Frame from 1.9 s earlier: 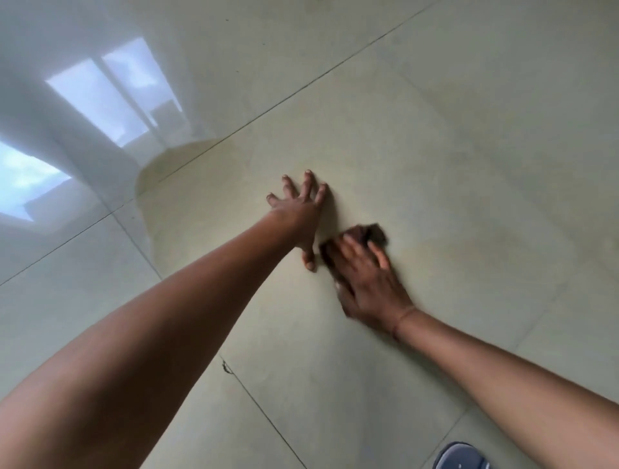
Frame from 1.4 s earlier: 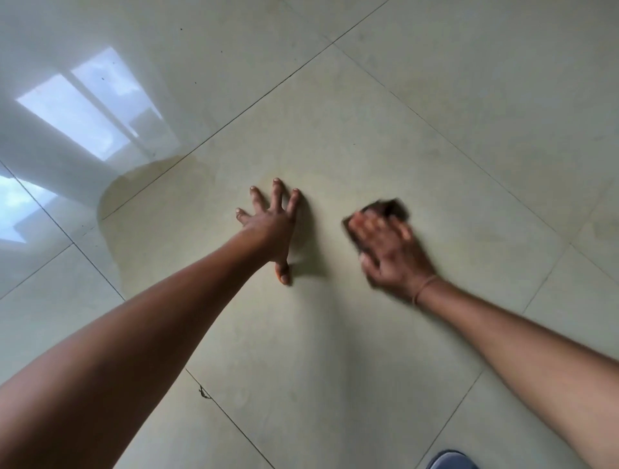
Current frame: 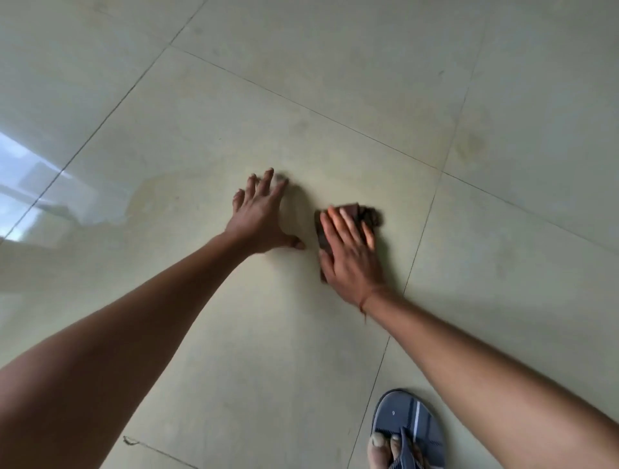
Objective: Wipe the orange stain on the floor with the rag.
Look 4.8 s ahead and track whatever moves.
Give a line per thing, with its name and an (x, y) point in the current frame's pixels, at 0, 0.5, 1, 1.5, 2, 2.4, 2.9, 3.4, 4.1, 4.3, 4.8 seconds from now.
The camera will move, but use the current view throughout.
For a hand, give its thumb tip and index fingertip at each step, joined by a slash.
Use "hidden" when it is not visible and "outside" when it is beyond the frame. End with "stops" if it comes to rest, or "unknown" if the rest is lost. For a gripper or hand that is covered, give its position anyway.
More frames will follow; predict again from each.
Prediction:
dark brown rag: (344, 228) (222, 241) (58, 324) outside outside outside outside outside outside outside outside
left hand: (304, 249)/(281, 175) (166, 309)/(118, 255) outside outside outside outside outside outside outside outside outside
right hand: (324, 251)/(326, 216) (218, 276)/(201, 244) (65, 359)/(25, 332) outside outside outside outside outside outside outside outside

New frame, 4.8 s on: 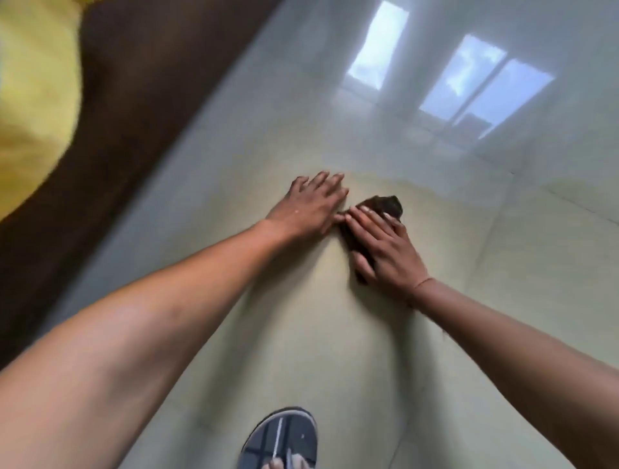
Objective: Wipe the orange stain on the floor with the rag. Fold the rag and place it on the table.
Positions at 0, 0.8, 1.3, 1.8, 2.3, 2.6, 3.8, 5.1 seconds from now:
dark brown rag: (372, 220) (527, 210) (502, 159) (443, 162) (524, 229) (458, 292) hidden hidden
left hand: (342, 212)/(343, 183) (402, 199)/(402, 178) (392, 200)/(401, 178) (396, 194)/(405, 174) (394, 195)/(405, 177) (452, 245)/(459, 226) unknown
right hand: (357, 256)/(347, 223) (495, 226)/(505, 197) (467, 168)/(486, 139) (421, 188)/(422, 156) (487, 233)/(508, 208) (438, 326)/(434, 288) unknown

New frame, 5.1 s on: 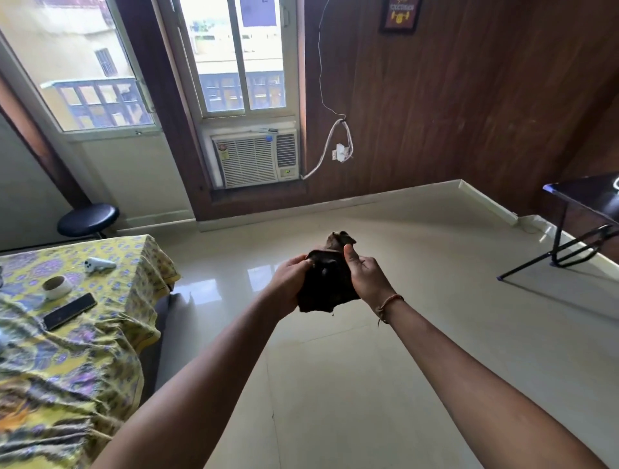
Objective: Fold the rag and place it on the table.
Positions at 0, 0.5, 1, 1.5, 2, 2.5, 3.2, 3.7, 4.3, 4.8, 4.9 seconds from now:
dark brown rag: (327, 277) (315, 249) (324, 247) (326, 268) (354, 266) (351, 248) (502, 263) outside outside outside outside
left hand: (316, 266)/(326, 263) (302, 234)/(305, 238) (294, 241)/(305, 238) (322, 232)/(325, 236) (346, 256)/(338, 223) (340, 219)/(345, 224) (493, 252)/(476, 229) (610, 233)/(607, 227) outside outside outside
right hand: (344, 243)/(348, 274) (336, 231)/(336, 244) (365, 225)/(358, 231) (350, 248)/(336, 258) (365, 256)/(375, 246) (372, 225)/(371, 234) (522, 261)/(534, 255) outside outside outside outside

